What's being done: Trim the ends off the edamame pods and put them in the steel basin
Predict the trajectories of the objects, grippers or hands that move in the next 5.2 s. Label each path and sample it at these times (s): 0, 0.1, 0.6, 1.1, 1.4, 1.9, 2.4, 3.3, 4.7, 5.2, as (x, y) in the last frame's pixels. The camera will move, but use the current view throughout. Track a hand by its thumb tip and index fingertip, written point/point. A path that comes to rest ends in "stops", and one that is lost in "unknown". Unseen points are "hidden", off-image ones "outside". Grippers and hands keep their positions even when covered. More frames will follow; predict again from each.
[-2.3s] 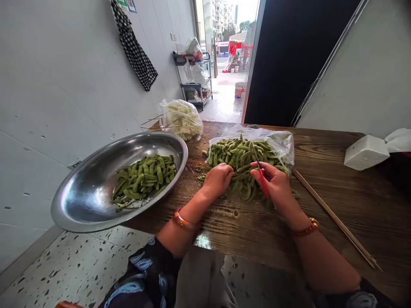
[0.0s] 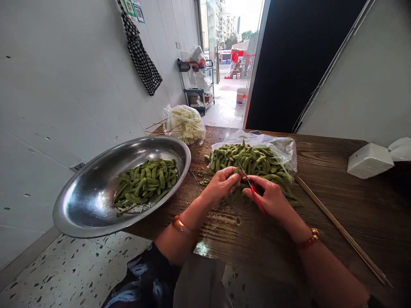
red-handled scissors: (252, 188) (251, 189) (250, 191) (248, 190) (257, 187) (268, 175) (267, 177) (254, 185) (256, 192) (255, 188)
green edamame pod: (236, 173) (237, 174) (239, 178) (237, 178) (246, 180) hidden hidden hidden hidden hidden
green edamame pod: hidden hidden hidden hidden hidden hidden (225, 191) (244, 177) (240, 181) (235, 171)
left hand: (242, 174)/(243, 179) (243, 174)/(243, 183) (247, 180)/(241, 188) (243, 180)/(242, 186) (243, 174)/(239, 182) (171, 165)/(169, 150) (226, 202)/(226, 199) (251, 179)/(249, 179) (244, 183)/(244, 185) (232, 170)/(226, 170)
right hand: (243, 191)/(245, 180) (243, 192)/(244, 181) (243, 192)/(243, 182) (242, 193)/(247, 197) (249, 185)/(246, 181) (262, 178)/(257, 172) (261, 182)/(257, 173) (247, 190)/(247, 177) (247, 196)/(247, 196) (246, 192)/(245, 180)

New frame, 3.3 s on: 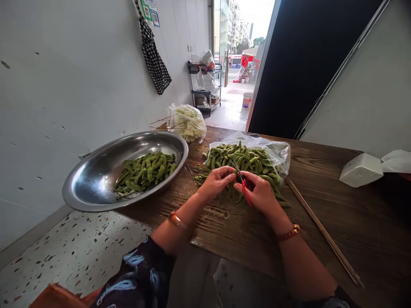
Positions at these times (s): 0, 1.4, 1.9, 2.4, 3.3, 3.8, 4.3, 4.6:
red-handled scissors: (243, 182) (244, 189) (243, 184) (245, 184) (261, 174) (249, 182) (244, 187) (243, 187)
green edamame pod: (234, 174) (230, 177) (226, 167) (232, 172) hidden hidden hidden hidden
green edamame pod: hidden hidden hidden hidden (235, 181) (234, 176) (228, 174) (228, 176)
left hand: (239, 175)/(238, 176) (233, 179)/(234, 181) (223, 166)/(219, 166) (229, 173)/(227, 173) (234, 182)/(233, 181) (231, 173)/(228, 172) (236, 177)/(234, 176) (237, 177)/(236, 178)
right hand: (235, 185)/(237, 175) (235, 191)/(236, 192) (234, 187)/(236, 177) (235, 184)/(237, 179) (253, 171)/(252, 168) (239, 182)/(241, 174) (235, 187)/(238, 177) (234, 187)/(237, 177)

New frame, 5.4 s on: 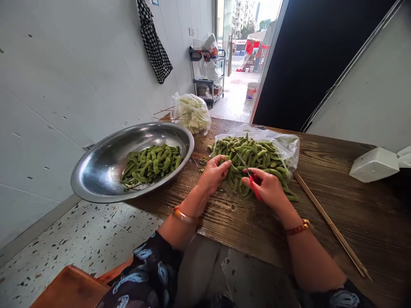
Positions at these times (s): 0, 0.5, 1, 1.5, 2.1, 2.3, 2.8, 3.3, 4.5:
red-handled scissors: (251, 180) (250, 179) (250, 179) (264, 172) (265, 170) (263, 170) (262, 172) (264, 171) (258, 171)
green edamame pod: hidden hidden hidden hidden hidden hidden (238, 172) (230, 165) (243, 175)
left hand: (234, 161)/(229, 163) (235, 163)/(231, 164) (235, 162)/(231, 164) (226, 158)/(225, 163) (239, 172)/(238, 172) (234, 164)/(234, 167) (240, 174)/(239, 172) (234, 167)/(235, 168) (253, 181)/(249, 175)
right hand: (243, 179)/(243, 172) (241, 180)/(243, 172) (242, 179)/(243, 174) (253, 170)/(253, 167) (256, 168)/(255, 164) (254, 169)/(254, 164) (253, 170)/(253, 165) (253, 170)/(255, 163) (248, 178)/(248, 162)

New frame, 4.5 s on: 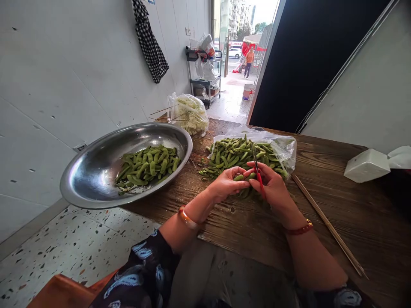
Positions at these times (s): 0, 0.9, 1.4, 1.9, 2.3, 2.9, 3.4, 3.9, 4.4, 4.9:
red-handled scissors: (258, 173) (249, 180) (248, 182) (250, 183) (251, 182) (250, 180) (249, 182) (265, 173) (263, 175) (258, 177)
green edamame pod: (243, 177) (237, 173) (235, 172) (232, 169) (218, 162) (235, 169) (234, 170) (219, 162) hidden hidden
green edamame pod: hidden hidden hidden hidden hidden hidden hidden hidden (242, 180) (231, 171)
left hand: (254, 184)/(248, 177) (247, 174)/(246, 175) (244, 175)/(242, 177) (240, 172)/(236, 172) (229, 161)/(221, 162) (242, 168)/(234, 170) (239, 166)/(231, 169) (226, 159)/(222, 165) (242, 184)/(242, 180) (240, 170)/(237, 174)
right hand: (248, 180)/(248, 164) (240, 183)/(244, 169) (242, 184)/(243, 177) (244, 185)/(246, 186) (243, 183)/(245, 174) (241, 184)/(244, 171) (242, 182)/(243, 176) (255, 171)/(254, 167) (253, 173)/(252, 166) (248, 178)/(248, 168)

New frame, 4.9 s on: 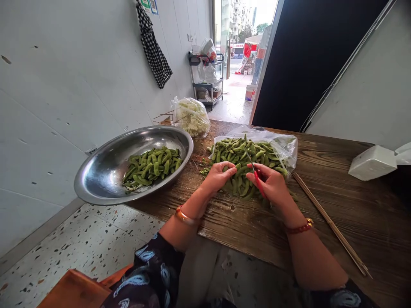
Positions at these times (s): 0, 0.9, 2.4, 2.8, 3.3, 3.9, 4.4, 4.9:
red-handled scissors: (256, 175) (248, 181) (248, 181) (248, 180) (261, 172) (259, 174) (257, 175) (254, 178)
green edamame pod: hidden hidden hidden hidden hidden (236, 183) (231, 175) (233, 169)
left hand: (239, 169)/(236, 172) (241, 170)/(243, 173) (242, 168)/(239, 171) (241, 168)/(238, 170) (230, 161)/(228, 165) (236, 187)/(235, 184) (238, 166)/(232, 169) (237, 169)/(238, 164)
right hand: (247, 176)/(247, 167) (241, 183)/(242, 174) (238, 184)/(240, 173) (240, 182)/(242, 177) (251, 172)/(250, 167) (249, 172)/(249, 167) (247, 175)/(247, 168) (244, 178)/(244, 170)

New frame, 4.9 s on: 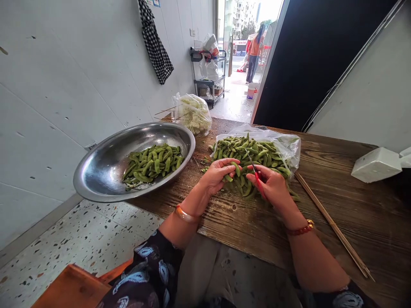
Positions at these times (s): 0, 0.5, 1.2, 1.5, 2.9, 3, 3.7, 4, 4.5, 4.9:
red-handled scissors: (257, 177) (251, 181) (249, 182) (249, 183) (250, 181) (250, 180) (248, 181) (248, 182) (245, 183) (239, 188)
green edamame pod: (236, 168) (236, 168) (237, 172) (236, 172) (236, 166) (237, 168) (237, 169) (235, 167) (237, 175) (229, 176)
left hand: (239, 168)/(240, 163) (243, 167)/(242, 170) (246, 174)/(246, 176) (245, 175)/(243, 178) (238, 165)/(236, 166) (242, 167)/(238, 169) (241, 166)/(236, 170) (238, 164)/(234, 169) (236, 173)/(237, 178) (231, 177)/(230, 183)
right hand: (247, 177)/(247, 169) (242, 182)/(243, 172) (243, 184)/(243, 175) (243, 185)/(243, 182) (241, 183)/(244, 173) (242, 182)/(244, 172) (242, 181)/(244, 177) (241, 183)/(244, 185) (240, 187)/(240, 182) (235, 197)/(230, 191)

